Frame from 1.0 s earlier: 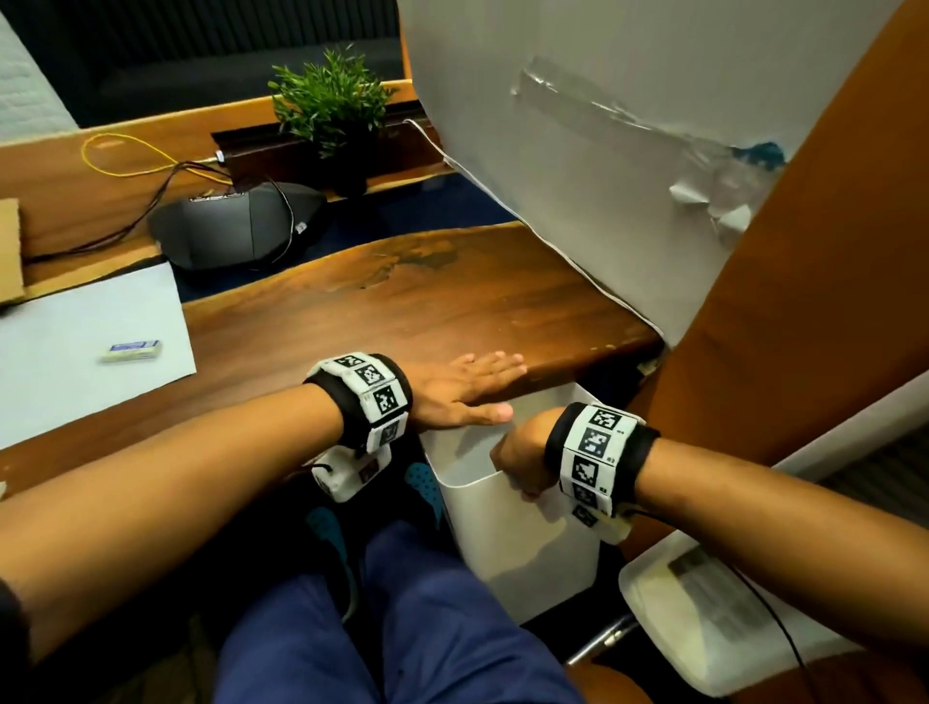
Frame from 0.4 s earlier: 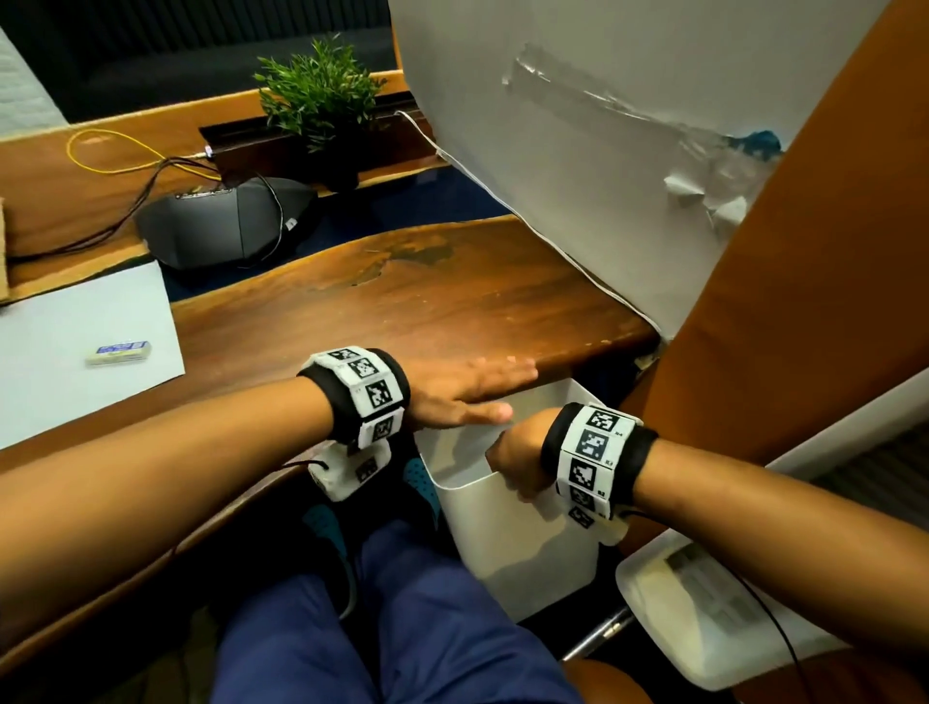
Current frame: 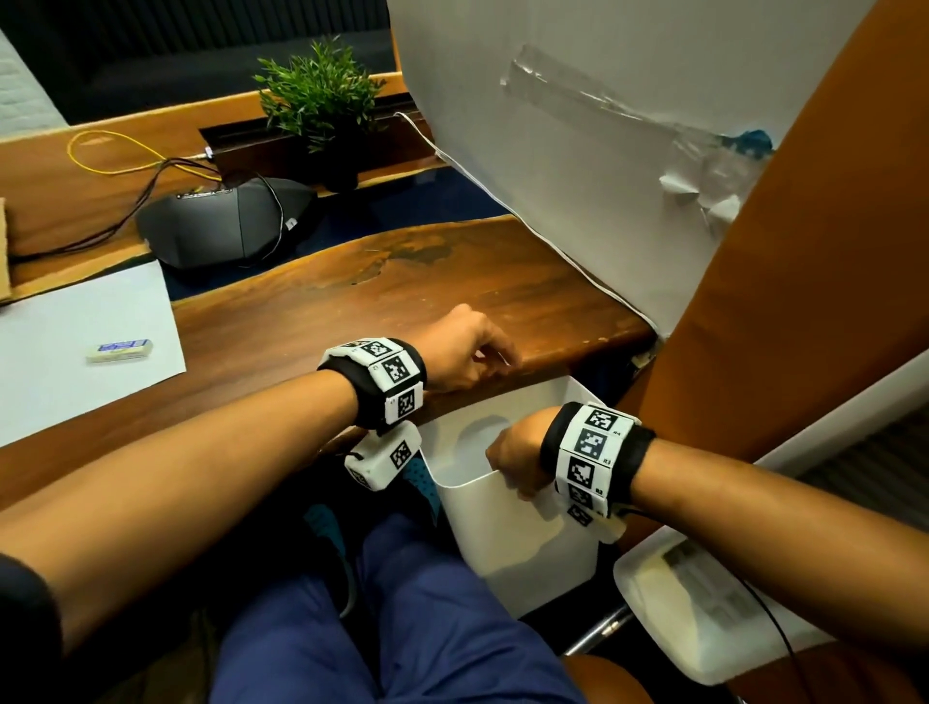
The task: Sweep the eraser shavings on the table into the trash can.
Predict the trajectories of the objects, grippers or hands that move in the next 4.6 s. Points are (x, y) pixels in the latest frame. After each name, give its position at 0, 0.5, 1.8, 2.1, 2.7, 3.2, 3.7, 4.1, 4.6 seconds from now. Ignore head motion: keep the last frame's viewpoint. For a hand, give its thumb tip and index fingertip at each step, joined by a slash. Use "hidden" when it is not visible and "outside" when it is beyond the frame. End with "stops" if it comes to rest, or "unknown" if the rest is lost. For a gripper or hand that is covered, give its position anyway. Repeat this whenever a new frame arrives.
white plastic trash can: (517, 496) (521, 497) (508, 501) (508, 504) (509, 502) (509, 503) (518, 511) (507, 496) (509, 515)
left hand: (495, 368)/(516, 363) (513, 416)/(535, 359) (405, 433)/(359, 364) (488, 415)/(475, 358) (472, 401)/(481, 362) (451, 369)/(469, 350) (500, 428)/(537, 382) (404, 420)/(388, 351) (398, 431)/(389, 352)
right hand: (521, 487)/(506, 472) (522, 491)/(509, 476) (519, 500)/(517, 492) (518, 506)/(499, 483) (516, 497)/(504, 483) (519, 499)/(509, 485) (516, 504)/(500, 480) (511, 529)/(500, 518) (507, 559)/(509, 561)

